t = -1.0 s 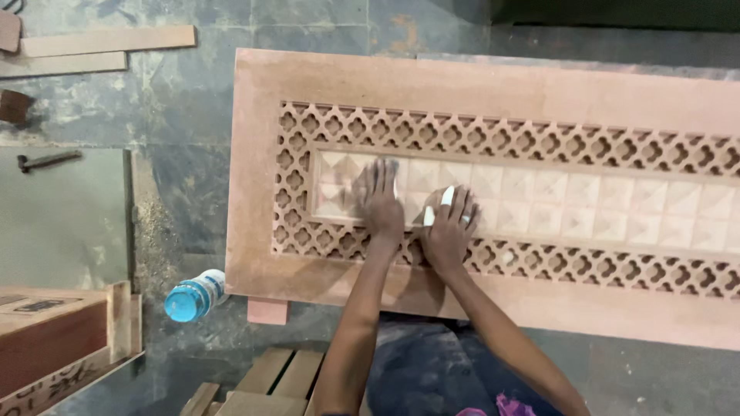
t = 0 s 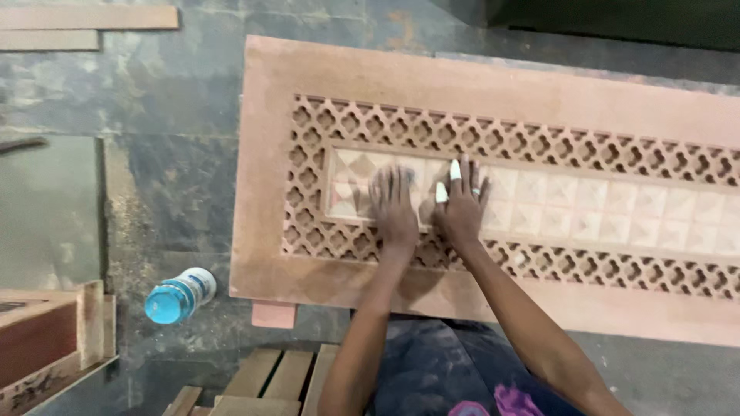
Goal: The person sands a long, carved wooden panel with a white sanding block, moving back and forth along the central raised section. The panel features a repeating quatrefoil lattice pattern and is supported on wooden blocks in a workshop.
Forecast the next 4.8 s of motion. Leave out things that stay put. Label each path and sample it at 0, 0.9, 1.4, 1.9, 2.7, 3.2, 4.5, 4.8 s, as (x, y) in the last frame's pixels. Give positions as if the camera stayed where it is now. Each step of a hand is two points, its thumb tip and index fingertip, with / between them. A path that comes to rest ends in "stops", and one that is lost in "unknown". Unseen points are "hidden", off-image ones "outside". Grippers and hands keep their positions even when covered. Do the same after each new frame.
small piece of sandpaper: (404, 177) (382, 198) (381, 195) (380, 192) (380, 208) (373, 199) (399, 188) (390, 191)
left hand: (404, 203)/(400, 176) (389, 225)/(383, 200) (434, 195)/(423, 169) (413, 186)/(400, 157) (392, 225)/(388, 195) (387, 221)/(386, 194) (373, 221)/(369, 199) (390, 235)/(390, 205)
right hand: (440, 193)/(457, 167) (426, 195)/(443, 171) (417, 185)/(437, 160) (420, 184)/(438, 160) (423, 188)/(439, 164) (424, 185)/(440, 163) (415, 197)/(410, 185) (400, 194)/(390, 179)

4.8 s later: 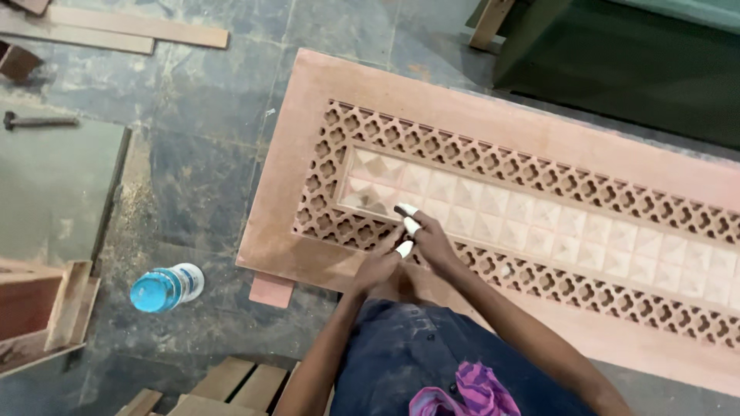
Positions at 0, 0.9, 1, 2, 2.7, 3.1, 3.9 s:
small piece of sandpaper: (401, 213) (413, 174) (399, 213) (413, 176) (405, 185) (378, 179) (382, 172)
left hand: (399, 251)/(401, 225) (372, 228)/(369, 217) (374, 225)/(369, 216) (395, 241)/(391, 217) (407, 249)/(397, 220) (405, 251)/(402, 219) (408, 247)/(409, 220)
right hand: (411, 215)/(402, 203) (414, 214)/(406, 204) (411, 221)/(395, 210) (416, 209)/(400, 199) (418, 203)/(403, 181) (409, 196)/(396, 185) (413, 197)/(400, 181)

